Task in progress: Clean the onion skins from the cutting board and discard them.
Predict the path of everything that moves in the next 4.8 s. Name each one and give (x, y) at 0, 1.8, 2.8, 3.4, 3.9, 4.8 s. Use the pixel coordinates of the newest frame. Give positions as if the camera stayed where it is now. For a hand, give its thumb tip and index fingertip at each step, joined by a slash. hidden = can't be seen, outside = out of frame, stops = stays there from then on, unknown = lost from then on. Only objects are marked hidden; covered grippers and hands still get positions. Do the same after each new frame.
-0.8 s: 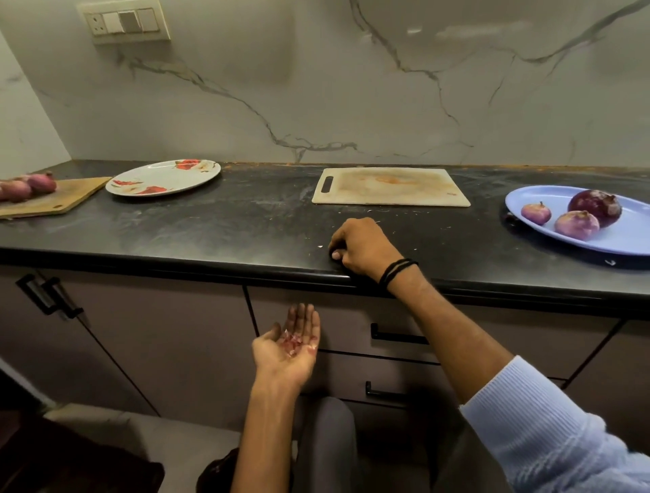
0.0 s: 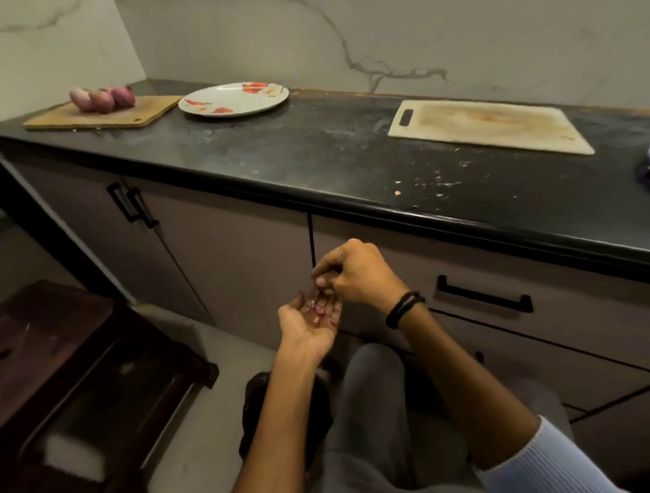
onion skin scraps: (317, 313) hidden hidden hidden hidden (294, 427)
white plastic cutting board: (490, 126) (490, 126) (493, 116) (497, 148) (488, 153) (480, 157)
left hand: (307, 295)/(323, 282) (195, 300)/(244, 282) (420, 99)/(393, 101) (403, 117)/(369, 125) (394, 118)/(375, 136) (264, 314)/(274, 310)
right hand: (318, 282)/(314, 277) (322, 298)/(326, 275) (582, 141)/(611, 128) (615, 180)/(629, 171) (582, 173)/(590, 178) (363, 296)/(358, 292)

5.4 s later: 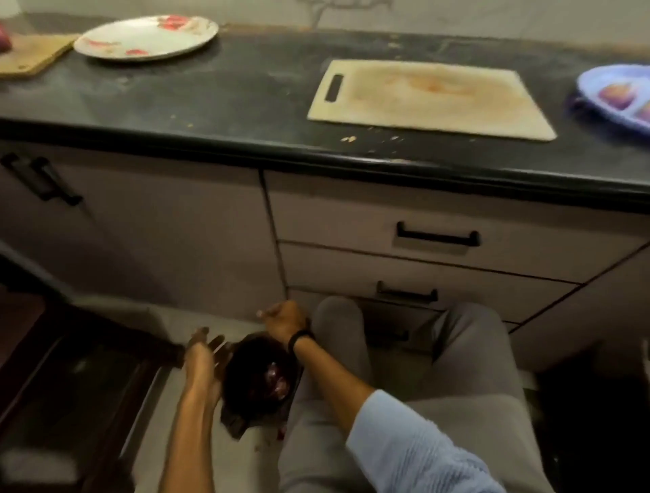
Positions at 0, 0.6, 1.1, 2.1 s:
small pink onion: (616, 96) (616, 96) (621, 97) (444, 69)
medium pink onion: (645, 112) (645, 112) (649, 122) (593, 90)
large dark red onion: outside outside outside (623, 47)
left hand: (198, 331)/(211, 327) (470, 71)/(470, 55) (628, 94)/outside (459, 72)/(445, 61)
right hand: (258, 315)/(263, 329) (543, 138)/(535, 159) outside (601, 57)/(625, 24)

